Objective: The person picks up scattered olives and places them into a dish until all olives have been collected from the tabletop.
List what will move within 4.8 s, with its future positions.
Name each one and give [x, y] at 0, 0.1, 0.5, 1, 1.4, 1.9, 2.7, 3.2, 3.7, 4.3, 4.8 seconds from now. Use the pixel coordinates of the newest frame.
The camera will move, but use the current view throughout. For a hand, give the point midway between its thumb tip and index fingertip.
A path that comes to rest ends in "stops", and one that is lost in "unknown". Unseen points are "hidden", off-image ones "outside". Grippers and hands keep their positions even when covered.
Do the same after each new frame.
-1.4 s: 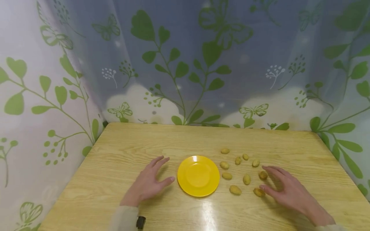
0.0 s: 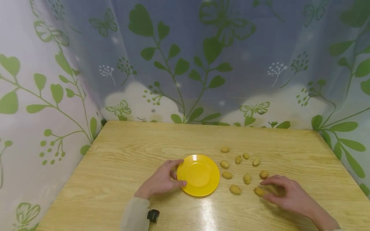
yellow-green olive: [260, 191] [260, 191] [260, 191] [259, 191] [260, 190] [260, 188] [251, 180] [242, 177] [236, 176] [225, 177] [217, 179]
right hand: [258, 187] [257, 188] [257, 188] [257, 189] [258, 187] [256, 185] [248, 177] [240, 175] [233, 175] [224, 176] [216, 177]

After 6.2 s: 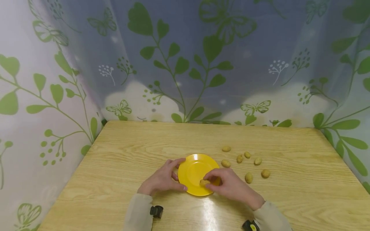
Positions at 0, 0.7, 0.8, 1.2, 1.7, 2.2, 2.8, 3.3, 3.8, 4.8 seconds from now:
right hand: [203, 180] [205, 181] [206, 181] [211, 178] [221, 177] [234, 178] [246, 176] stops

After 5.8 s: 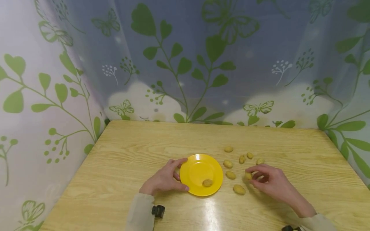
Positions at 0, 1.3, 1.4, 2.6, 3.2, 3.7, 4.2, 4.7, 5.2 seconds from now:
yellow-green olive: [248, 176] [226, 173] [224, 174] [214, 175] [212, 175] stops
right hand: [245, 174] [225, 171] [223, 172] [213, 173] [211, 173] [213, 172] [219, 170] [227, 170] [234, 175]

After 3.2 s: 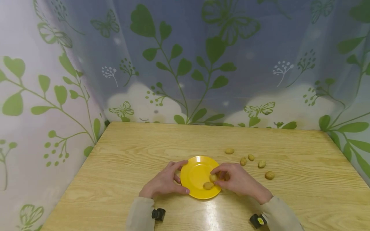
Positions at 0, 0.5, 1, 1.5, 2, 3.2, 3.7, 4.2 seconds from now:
right hand: [212, 176] [214, 174] [220, 172] [228, 173] [235, 177] [238, 187] stops

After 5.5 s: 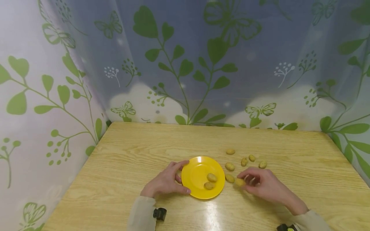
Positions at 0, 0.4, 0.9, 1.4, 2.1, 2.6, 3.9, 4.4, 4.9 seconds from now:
yellow-green olive: [240, 182] [234, 177] [226, 173] [218, 172] [209, 171] [204, 174] [199, 184] stops
right hand: [237, 180] [233, 175] [224, 172] [217, 171] [207, 170] [202, 172] [198, 181] [202, 178] [210, 173]

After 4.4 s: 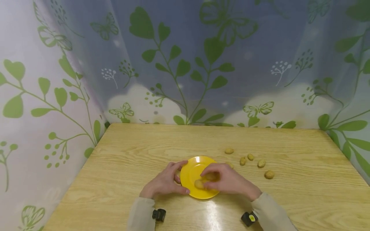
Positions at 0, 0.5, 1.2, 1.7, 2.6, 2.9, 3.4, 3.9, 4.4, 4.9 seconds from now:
yellow-green olive: [228, 177] [228, 177] [228, 177] [228, 177] [228, 177] [228, 178] [228, 178] [229, 178] [227, 175] [222, 172]
right hand: [201, 178] [209, 173] [222, 171] [226, 174] [228, 175] [228, 174] [227, 175] [228, 175] [227, 173] [222, 170]

